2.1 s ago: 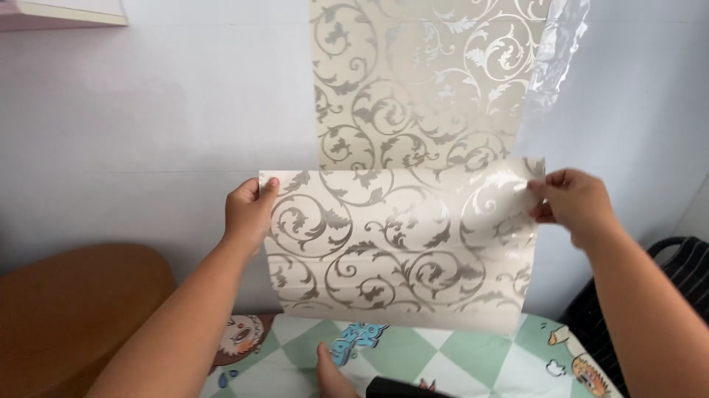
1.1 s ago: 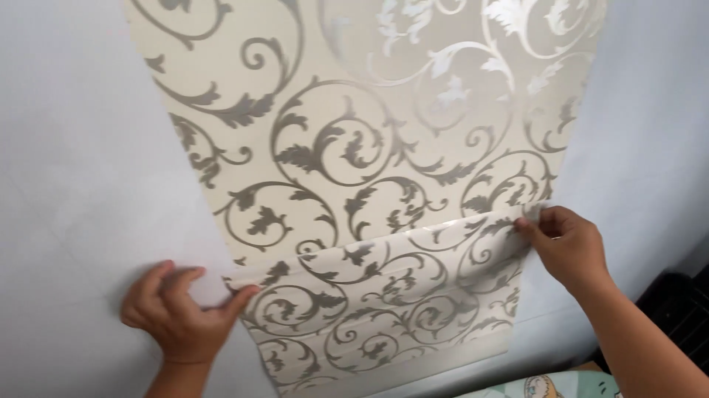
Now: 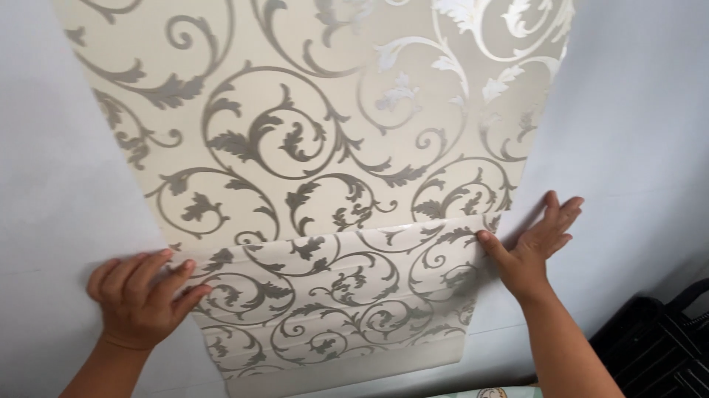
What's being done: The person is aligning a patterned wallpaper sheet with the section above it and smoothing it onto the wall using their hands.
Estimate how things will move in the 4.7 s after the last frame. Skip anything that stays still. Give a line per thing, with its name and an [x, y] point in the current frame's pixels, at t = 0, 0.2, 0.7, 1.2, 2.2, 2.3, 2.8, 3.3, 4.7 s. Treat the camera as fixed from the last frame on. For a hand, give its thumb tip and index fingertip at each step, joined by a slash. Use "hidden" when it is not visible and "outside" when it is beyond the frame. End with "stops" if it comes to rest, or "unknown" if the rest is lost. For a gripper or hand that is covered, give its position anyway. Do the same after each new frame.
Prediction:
left hand: [212, 289]/[189, 267] [215, 287]/[189, 266] [217, 289]/[196, 262] [213, 291]/[199, 259] [198, 278]/[180, 259] stops

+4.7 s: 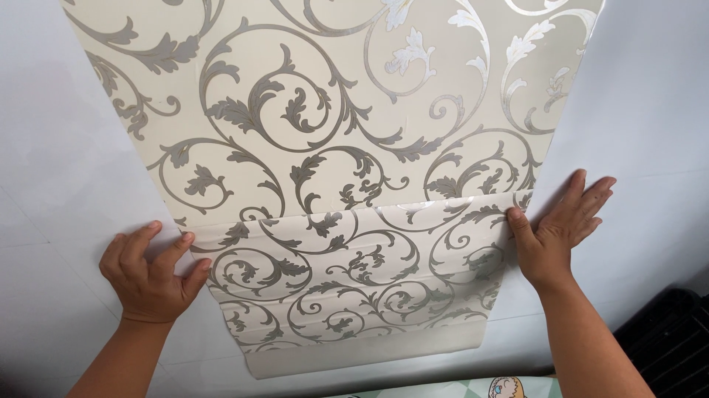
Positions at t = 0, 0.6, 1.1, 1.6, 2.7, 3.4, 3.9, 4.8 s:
short cream wallpaper sheet with silver scroll pattern: [360, 287] [360, 288] [361, 285] [362, 287] [362, 286] [374, 320] outside outside
left hand: [204, 262]/[184, 239] [214, 268]/[183, 238] [211, 264]/[183, 238] [222, 265]/[184, 237] [220, 265]/[185, 237] [210, 274]/[153, 244] outside/[289, 387] outside
right hand: [513, 206]/[587, 172] [512, 206]/[587, 172] [512, 206]/[586, 173] [512, 206]/[586, 173] [511, 208]/[586, 174] [540, 235]/[545, 244] outside [444, 393]/[503, 305]

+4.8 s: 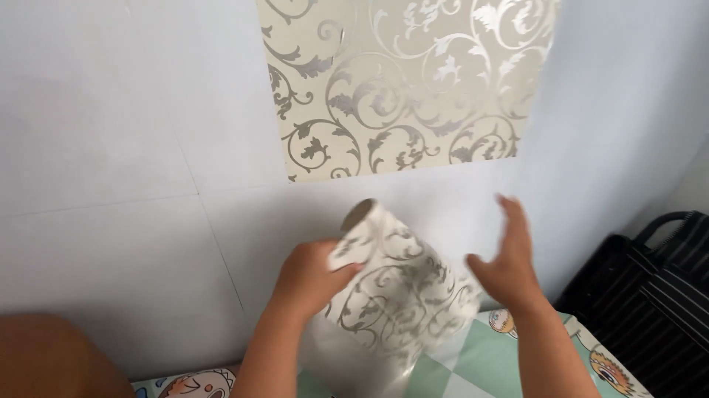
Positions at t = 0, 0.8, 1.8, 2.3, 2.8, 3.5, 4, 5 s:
short cream wallpaper sheet with silver scroll pattern: [393, 298] [432, 238] [393, 242] [402, 228] [412, 240] [407, 243] [403, 227] [401, 229]
left hand: [356, 268]/[343, 273] [336, 277]/[298, 262] [294, 249]/[291, 241] [306, 231]/[301, 226] [295, 248]/[288, 235] [304, 238]/[288, 213] [317, 205]/[297, 198] [362, 230]/[357, 209]
right hand: [471, 256]/[502, 200] [496, 229]/[503, 229] [500, 211]/[501, 214] [507, 192]/[514, 198] [535, 206]/[539, 210] [508, 207]/[520, 190] [498, 190]/[499, 187] [450, 207]/[463, 191]

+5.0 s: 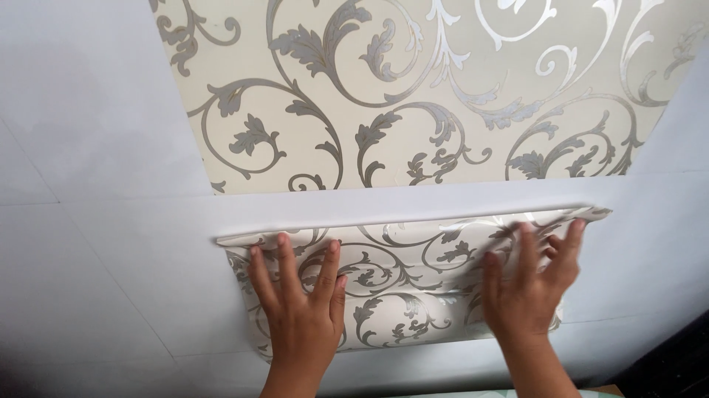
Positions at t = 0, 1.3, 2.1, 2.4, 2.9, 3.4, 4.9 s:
short cream wallpaper sheet with silver scroll pattern: [410, 282] [410, 263] [412, 264] [412, 263] [406, 262] [404, 261] [408, 275]
left hand: [344, 277]/[336, 246] [325, 266]/[313, 211] [311, 273]/[267, 203] [312, 278]/[270, 204] [310, 283]/[261, 205] [311, 278]/[262, 205] [260, 264]/[201, 230]
right hand: [497, 249]/[523, 225] [473, 251]/[523, 190] [478, 253]/[571, 188] [504, 248]/[567, 191] [506, 250]/[561, 190] [508, 249]/[561, 190] [554, 238]/[651, 215]

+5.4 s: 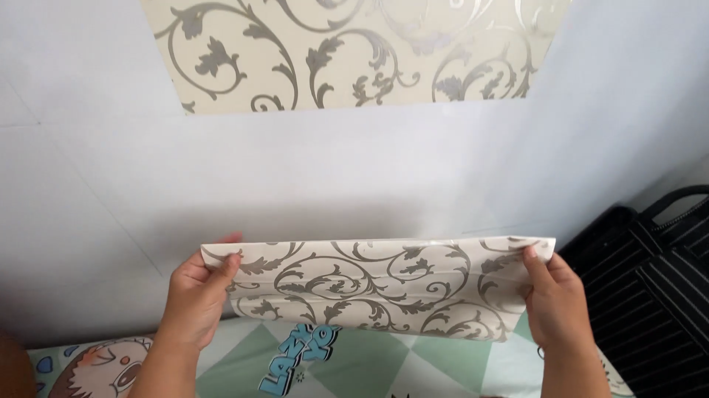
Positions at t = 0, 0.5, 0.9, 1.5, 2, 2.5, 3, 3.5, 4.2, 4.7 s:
short cream wallpaper sheet with silver scroll pattern: [377, 285] [368, 278] [366, 272] [362, 275] [363, 274] [360, 270] [364, 271] [476, 271] [391, 235] [352, 207]
left hand: [236, 258]/[239, 238] [234, 254]/[235, 246] [231, 255]/[230, 246] [228, 255]/[226, 249] [225, 252]/[225, 245] [222, 250]/[223, 244] [214, 237]/[218, 242] [286, 193]/[288, 199] [231, 185]/[234, 211] [163, 178]/[162, 209]
right hand: [529, 249]/[516, 242] [504, 238]/[499, 239] [502, 235]/[497, 226] [502, 235]/[500, 250] [505, 227]/[500, 234] [504, 228]/[491, 230] [521, 228]/[513, 236] [677, 247]/[661, 253] [546, 202]/[548, 207] [544, 174]/[541, 156]

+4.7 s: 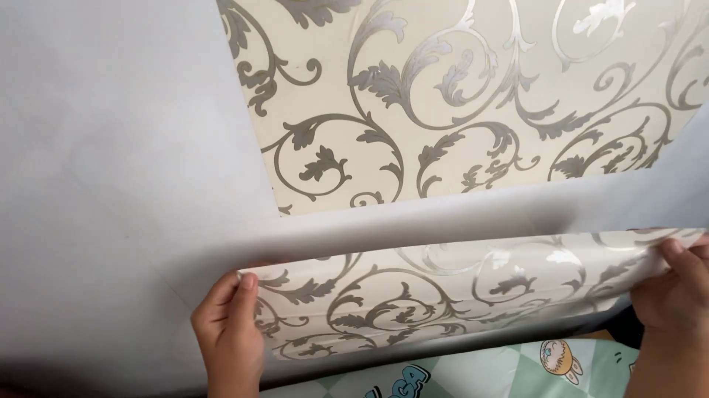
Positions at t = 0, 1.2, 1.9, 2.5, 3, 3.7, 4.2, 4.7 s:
short cream wallpaper sheet with silver scroll pattern: [449, 296] [452, 270] [477, 272] [471, 272] [462, 272] [465, 273] [465, 303] [469, 278]
left hand: [248, 277]/[248, 313] [242, 244]/[253, 246] [275, 266]/[283, 261] [265, 253]/[269, 248] [259, 259]/[264, 248] [264, 250]/[267, 246] [267, 276]/[269, 265] [286, 248]/[269, 229]
right hand: [665, 249]/[655, 225] [624, 200]/[631, 204] [646, 204]/[654, 215] [639, 198]/[649, 200] [645, 201]/[655, 201] [642, 199]/[653, 207] [638, 232]/[638, 232] [634, 208]/[637, 209]

